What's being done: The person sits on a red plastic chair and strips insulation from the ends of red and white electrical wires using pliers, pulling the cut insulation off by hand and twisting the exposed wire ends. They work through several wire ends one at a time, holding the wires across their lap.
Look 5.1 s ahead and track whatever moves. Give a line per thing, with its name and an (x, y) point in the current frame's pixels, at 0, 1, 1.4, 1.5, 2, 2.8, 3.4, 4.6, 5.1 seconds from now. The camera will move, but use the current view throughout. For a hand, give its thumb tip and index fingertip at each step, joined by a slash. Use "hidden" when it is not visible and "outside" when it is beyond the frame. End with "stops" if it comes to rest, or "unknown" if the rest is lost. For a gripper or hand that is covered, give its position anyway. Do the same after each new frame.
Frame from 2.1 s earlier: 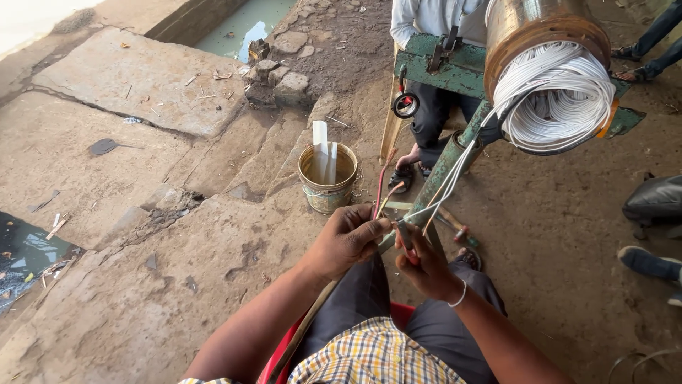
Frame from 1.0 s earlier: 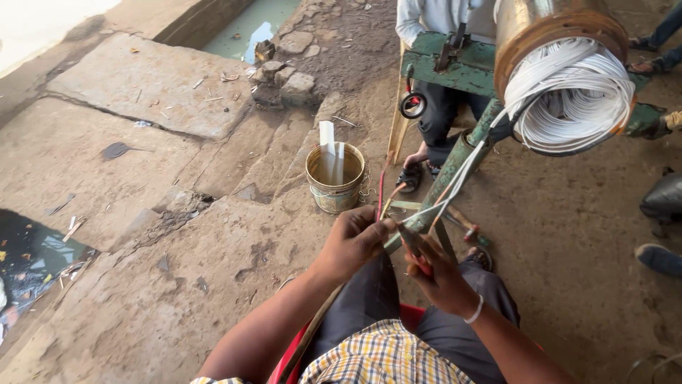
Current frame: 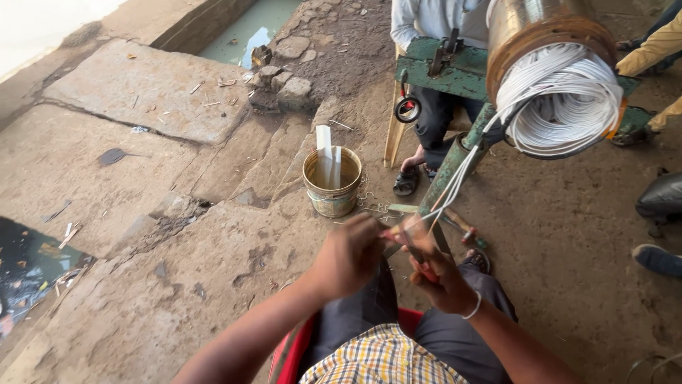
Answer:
red-handled pliers: (420, 262) (428, 264) (428, 266) (430, 263) (433, 264) (424, 263) (429, 268) (427, 266) (436, 282)
cable with red, yellow and white wire ends: (386, 234) (382, 236) (399, 246) (397, 239) (389, 238) (385, 236) (388, 234) (371, 228) (388, 239)
left hand: (385, 244)/(383, 239) (394, 249)/(386, 254) (392, 255)/(389, 243) (392, 253)/(386, 242) (396, 242)/(398, 252) (396, 246)/(385, 245) (395, 243)/(388, 253) (384, 231)/(378, 214) (388, 248)/(385, 242)
right hand: (409, 277)/(404, 249) (417, 280)/(413, 244) (418, 283)/(414, 248) (417, 280)/(416, 245) (421, 282)/(423, 244) (414, 281)/(415, 238) (417, 284)/(415, 238) (417, 283)/(408, 249) (438, 309)/(427, 281)

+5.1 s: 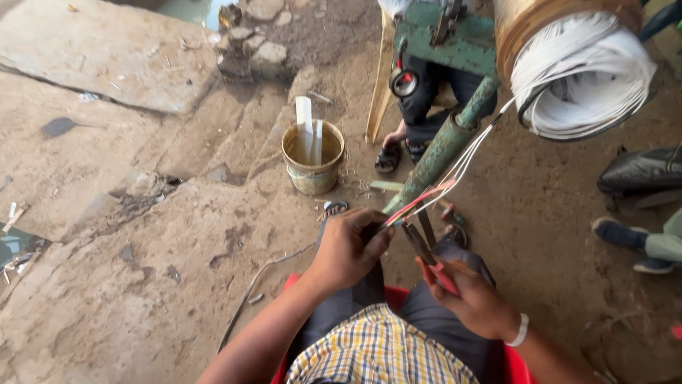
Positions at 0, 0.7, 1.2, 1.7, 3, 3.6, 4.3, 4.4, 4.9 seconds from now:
red-handled pliers: (432, 263) (459, 271) (462, 271) (443, 262) (417, 251) (410, 201) (402, 145) (413, 166) (466, 279)
cable with red, yellow and white wire ends: (388, 223) (410, 238) (413, 237) (393, 228) (381, 215) (390, 225) (393, 215) (392, 215) (405, 229)
left hand: (389, 233)/(385, 226) (400, 257)/(401, 238) (399, 256)/(403, 233) (394, 237)/(393, 232) (385, 224)/(385, 225) (389, 234)/(397, 242) (392, 224)/(394, 235) (394, 224)/(393, 236) (409, 236)/(406, 230)
right hand: (433, 291)/(422, 263) (454, 295)/(444, 273) (460, 296)/(453, 280) (447, 292)/(432, 266) (412, 274)/(400, 245) (385, 235)/(388, 203) (379, 190)/(381, 167) (386, 212)/(393, 185) (471, 314)/(456, 290)

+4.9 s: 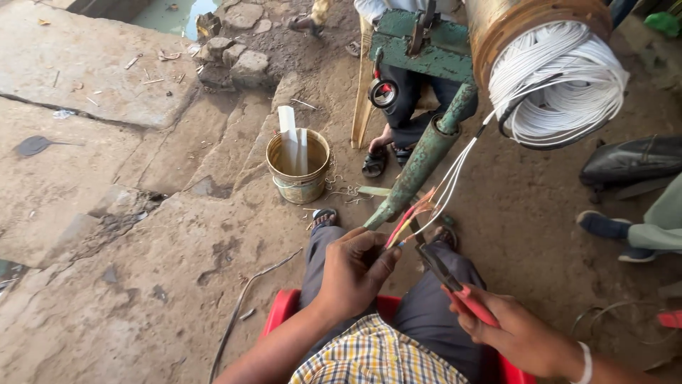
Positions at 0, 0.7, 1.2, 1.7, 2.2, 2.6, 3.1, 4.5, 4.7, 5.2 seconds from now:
red-handled pliers: (456, 289) (465, 311) (459, 307) (457, 305) (456, 304) (421, 277) (409, 266) (474, 347) (474, 360) outside
cable with red, yellow and white wire ends: (391, 244) (407, 260) (401, 259) (397, 261) (399, 266) (385, 257) (378, 251) (368, 227) (382, 239) (372, 241)
left hand: (396, 251)/(392, 245) (401, 270)/(402, 264) (399, 271)/(395, 263) (396, 270)/(393, 265) (402, 277)/(395, 270) (390, 269)/(385, 260) (383, 262)/(378, 253) (372, 235)/(369, 229) (383, 246)/(381, 238) (377, 245)/(376, 237)
right hand: (464, 325)/(447, 300) (460, 328)/(460, 284) (449, 309)/(443, 267) (446, 311)/(438, 264) (433, 301)/(428, 266) (398, 276)/(391, 241) (391, 266)/(389, 244) (460, 340)/(462, 319) (465, 338)/(468, 321) (458, 264)/(459, 229)

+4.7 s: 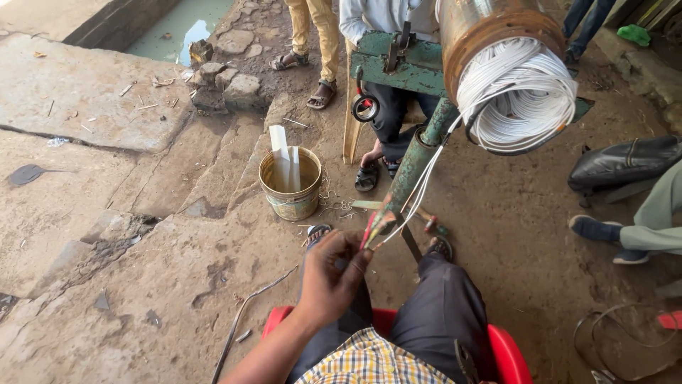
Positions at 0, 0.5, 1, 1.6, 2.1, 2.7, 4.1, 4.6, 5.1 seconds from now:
red-handled pliers: (467, 365) (477, 380) stops
cable with red, yellow and white wire ends: (365, 244) (356, 247) (355, 251) (343, 235) (356, 179) (359, 167) (370, 194) (372, 206) (364, 200)
left hand: (367, 251)/(365, 243) (360, 250)/(359, 243) (355, 256)/(350, 248) (346, 240)/(334, 248) (361, 187)/(365, 170) (364, 168)/(373, 165) (377, 194)/(373, 187) (370, 208)/(371, 200) (373, 205)/(375, 207)
right hand: (460, 346)/(462, 328) (442, 267)/(442, 234) (432, 272)/(422, 244) (362, 203)/(366, 194) (391, 169)/(383, 159) (389, 172)/(380, 160) (397, 197)/(388, 172) (383, 207)/(383, 195) (396, 208)/(385, 193)

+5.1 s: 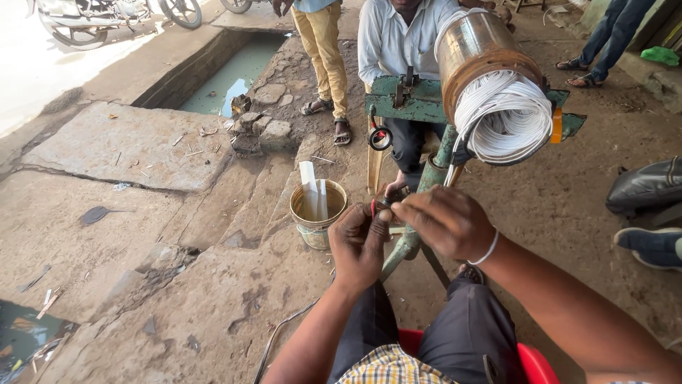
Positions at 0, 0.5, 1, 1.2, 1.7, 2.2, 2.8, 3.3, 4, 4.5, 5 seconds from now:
red-handled pliers: (489, 370) (489, 370) (489, 370) (489, 370) (489, 370) (489, 370) (489, 370) (489, 370) hidden hidden outside
cable with red, yellow and white wire ends: (379, 209) (394, 225) (392, 220) (394, 225) (385, 222) (394, 235) (395, 234) (388, 232) (383, 223) (407, 237) (393, 233)
left hand: (387, 213)/(390, 216) (392, 223)/(395, 212) (392, 220)/(393, 211) (393, 224)/(395, 215) (386, 226)/(388, 221) (388, 229)/(391, 220) (389, 230)/(393, 220) (387, 229)/(391, 224) (383, 229)/(385, 221) (399, 250)/(405, 231) (400, 242)/(399, 237)
right hand: (408, 215)/(396, 201) (406, 216)/(405, 217) (407, 222)/(403, 201) (409, 222)/(403, 206) (404, 231)/(397, 212) (410, 218)/(399, 206) (403, 232)/(403, 226) (398, 225)/(407, 222) (413, 250)/(410, 226) (372, 238)/(382, 204) outside/(500, 375)

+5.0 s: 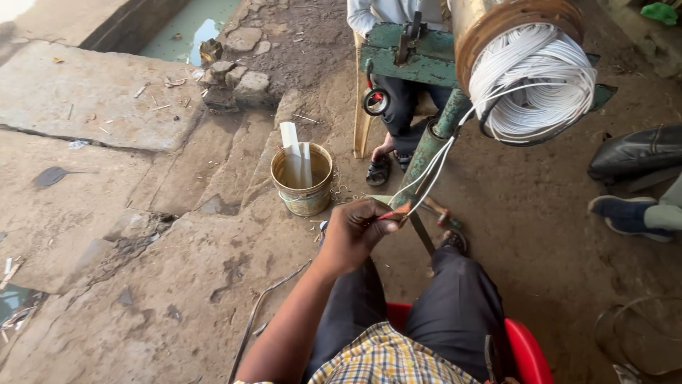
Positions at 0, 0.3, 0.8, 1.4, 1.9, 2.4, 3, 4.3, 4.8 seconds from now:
red-handled pliers: (491, 363) (492, 310) (424, 248) (417, 249) (457, 248) (433, 257) (405, 240) (441, 261) (447, 260)
cable with red, yellow and white wire ends: (390, 217) (381, 213) (382, 207) (380, 205) (416, 216) (386, 227) (377, 216) (389, 229) (391, 238)
left hand: (397, 226)/(396, 221) (400, 225)/(387, 220) (401, 221)/(386, 216) (396, 217)/(385, 211) (401, 225)/(404, 210) (384, 232)/(390, 216) (388, 222)/(382, 227) (385, 241)/(393, 221) (384, 243)/(393, 225)
right hand: (484, 353)/(482, 342) (481, 336)/(459, 319) (424, 267)/(411, 243) (407, 264)/(405, 247) (461, 276)/(460, 251) (431, 278)/(423, 251) (395, 250)/(396, 214) (445, 292)/(433, 257) (456, 293)/(447, 256)

